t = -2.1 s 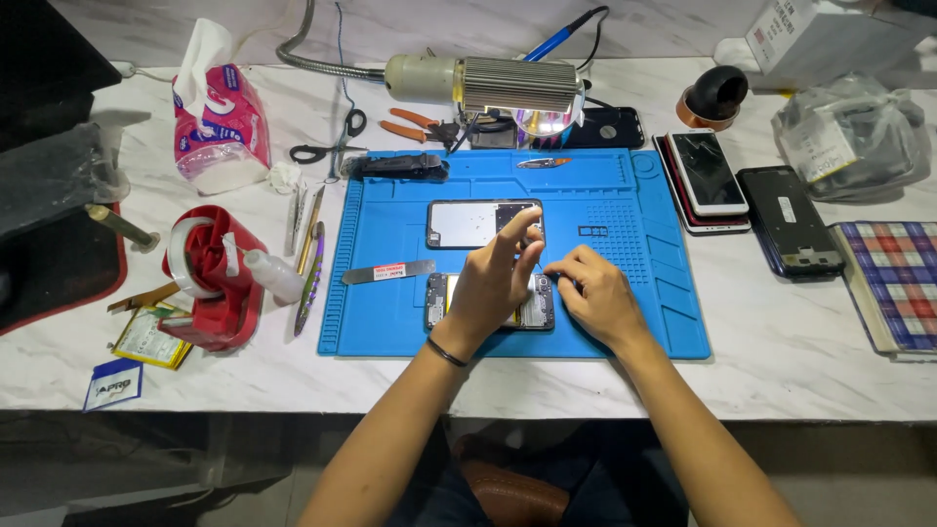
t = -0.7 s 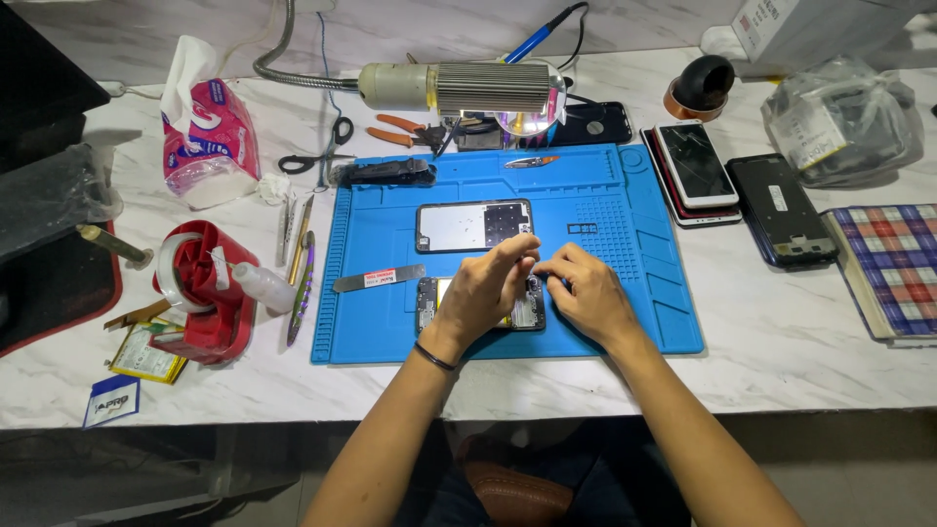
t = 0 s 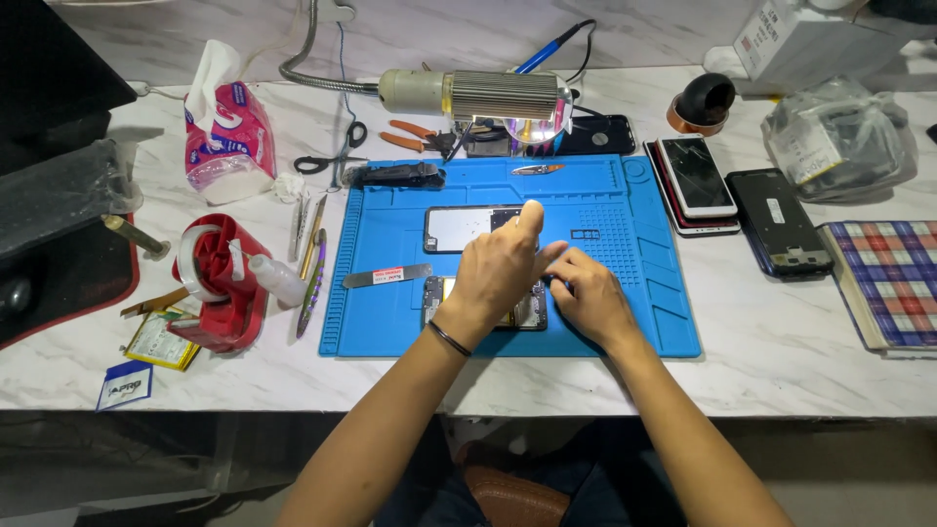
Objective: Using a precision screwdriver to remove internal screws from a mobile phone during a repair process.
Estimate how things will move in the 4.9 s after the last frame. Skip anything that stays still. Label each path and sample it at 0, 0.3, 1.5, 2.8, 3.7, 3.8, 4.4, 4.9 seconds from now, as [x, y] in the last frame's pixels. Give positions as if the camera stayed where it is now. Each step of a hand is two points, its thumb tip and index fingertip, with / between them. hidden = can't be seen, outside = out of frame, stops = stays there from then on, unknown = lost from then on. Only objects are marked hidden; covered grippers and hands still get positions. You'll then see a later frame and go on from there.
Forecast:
left hand: [563, 245]/[533, 235] [572, 260]/[536, 244] [545, 263]/[539, 230] [541, 282]/[537, 256] [543, 283]/[546, 259] [545, 282]/[549, 258] [558, 259]/[561, 235] [564, 257]/[542, 252]

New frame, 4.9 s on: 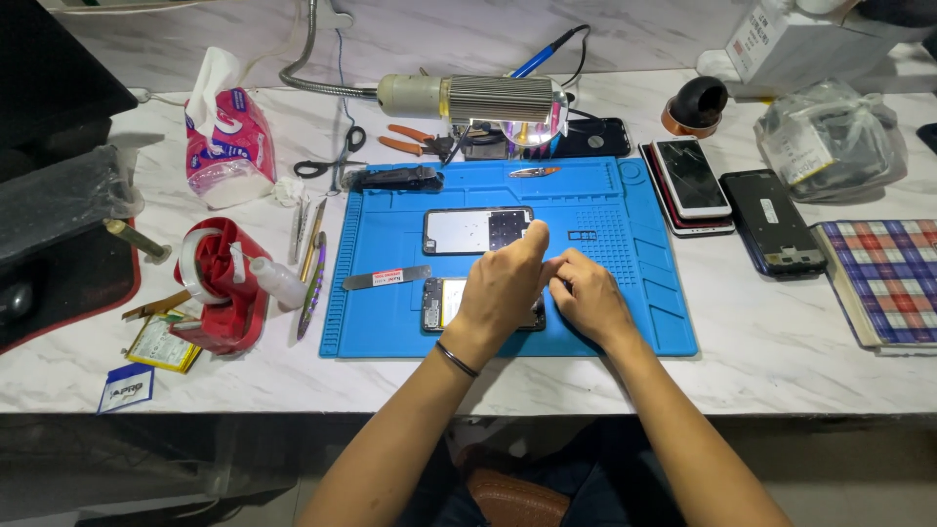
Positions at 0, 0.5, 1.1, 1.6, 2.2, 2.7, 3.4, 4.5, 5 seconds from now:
precision screwdriver: hidden hidden hidden hidden hidden [417, 241] [437, 249] [518, 297] hidden
left hand: [560, 258]/[539, 253] [563, 273]/[544, 250] [559, 281]/[551, 249] [555, 283]/[552, 245] [539, 264]/[551, 221] [423, 237]/[393, 216] [445, 249]/[419, 223] [535, 303]/[531, 276] [533, 301]/[563, 275]
right hand: [553, 277]/[559, 289] [555, 278]/[550, 282] [555, 280]/[547, 286] [555, 279]/[542, 281] [554, 277]/[544, 282] [552, 277]/[542, 269] [550, 324]/[538, 308] [548, 323]/[549, 321] [555, 319]/[552, 322]

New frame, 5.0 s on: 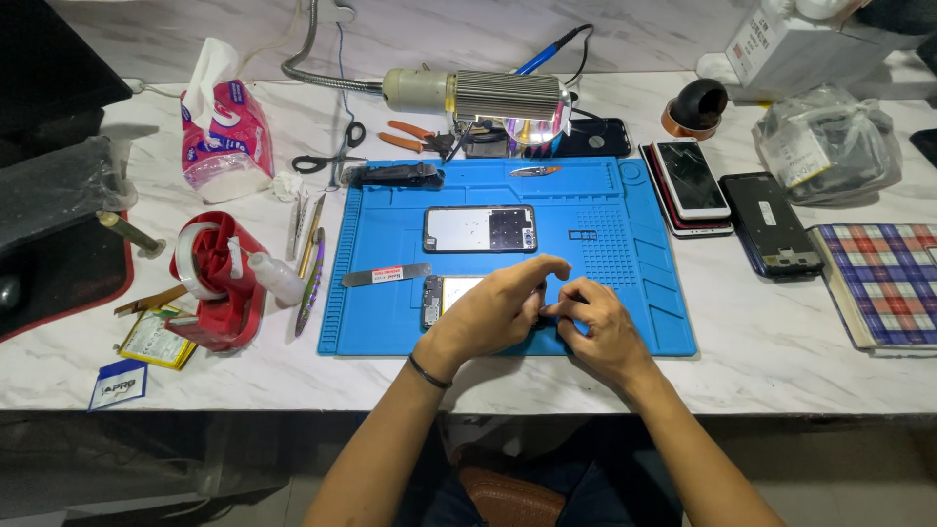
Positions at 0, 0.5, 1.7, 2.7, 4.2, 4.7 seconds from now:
precision screwdriver: hidden hidden [532, 276] [403, 253] [436, 259] [434, 261]
left hand: [537, 298]/[568, 272] [562, 283]/[533, 274] [540, 287]/[554, 249] [408, 250]/[376, 225] [440, 263]/[419, 243] [438, 263]/[418, 244]
right hand: [556, 317]/[553, 320] [562, 319]/[547, 321] [563, 320]/[542, 319] [566, 322]/[546, 328] [575, 311]/[557, 311] [573, 305]/[558, 300]

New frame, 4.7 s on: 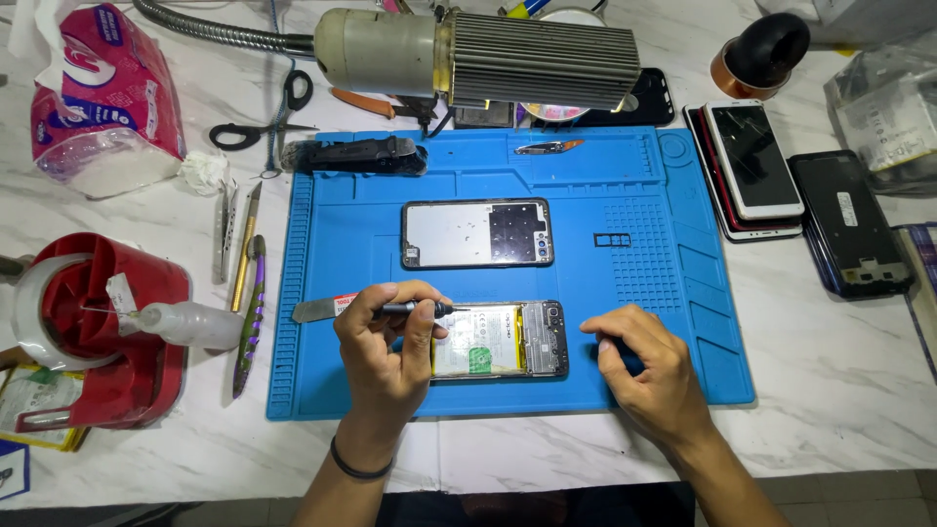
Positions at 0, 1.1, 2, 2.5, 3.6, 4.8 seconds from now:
precision screwdriver: [419, 309] [374, 303] [352, 296] [351, 301] [386, 297] hidden
left hand: [425, 310]/[395, 288] [377, 300]/[341, 278] [348, 288]/[306, 266] [343, 292]/[298, 266] [409, 291]/[386, 267] [452, 275]/[442, 264]
right hand: [604, 341]/[583, 332] [557, 382]/[571, 298] [561, 360]/[575, 285] [560, 361]/[574, 285] [464, 374]/[442, 349] [459, 376]/[452, 359]

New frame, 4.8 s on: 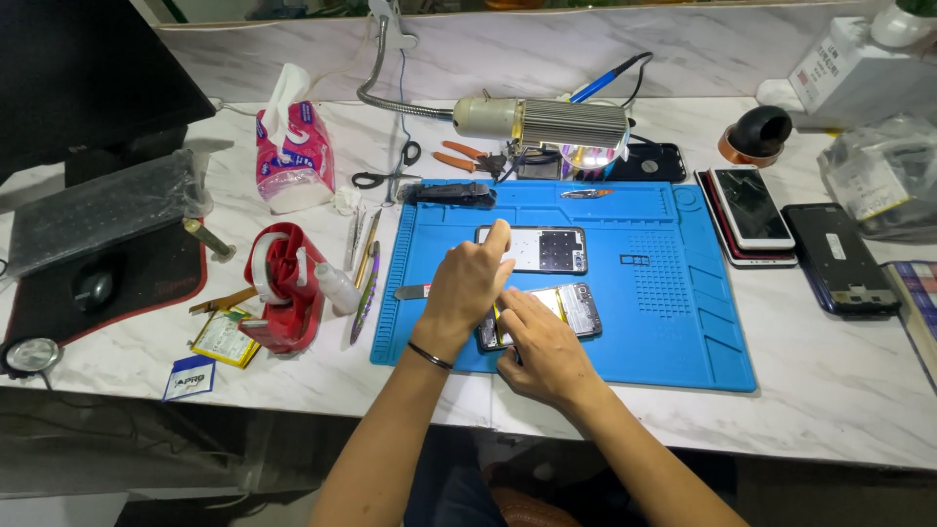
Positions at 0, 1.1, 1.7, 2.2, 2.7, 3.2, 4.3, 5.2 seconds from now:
precision screwdriver: hidden hidden hidden hidden hidden hidden [483, 272] [438, 259]
left hand: [511, 265]/[505, 253] [487, 286]/[505, 273] [494, 283]/[511, 271] [490, 283]/[502, 266] [503, 291]/[516, 279] [516, 265]/[482, 263] [487, 267]/[490, 244] [447, 253]/[432, 239]
right hand: [510, 351]/[506, 335] [505, 354]/[504, 328] [503, 353]/[504, 328] [506, 353]/[485, 315] [507, 354]/[486, 323] [506, 354]/[481, 320] [506, 355]/[481, 320] [521, 302]/[528, 320]

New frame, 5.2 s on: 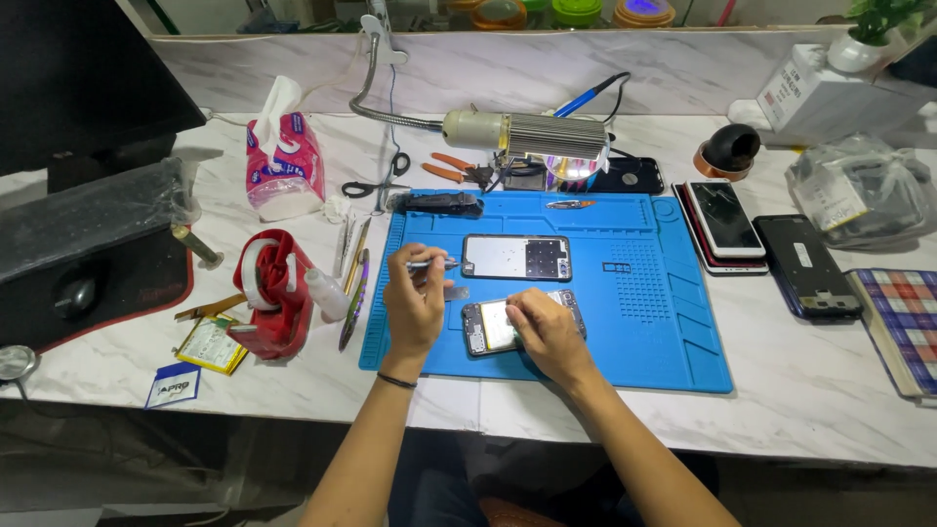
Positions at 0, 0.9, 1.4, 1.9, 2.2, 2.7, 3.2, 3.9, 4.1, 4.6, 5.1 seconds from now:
precision screwdriver: [427, 265] [422, 270] [465, 310] [465, 310] [465, 310] [495, 301] [479, 302] hidden hidden hidden hidden
left hand: [436, 259]/[422, 246] [430, 266]/[412, 248] [484, 314]/[470, 295] [480, 314]/[469, 294] [482, 316]/[470, 296] [484, 319]/[514, 286] [495, 318]/[483, 299] [508, 321]/[481, 298] [503, 317]/[481, 294] [494, 315]/[479, 292] [493, 314]/[481, 293]
right hand: [508, 307]/[515, 325] [514, 280]/[495, 268] [523, 313]/[497, 293] [523, 312]/[497, 293] [522, 313]/[495, 295] stops

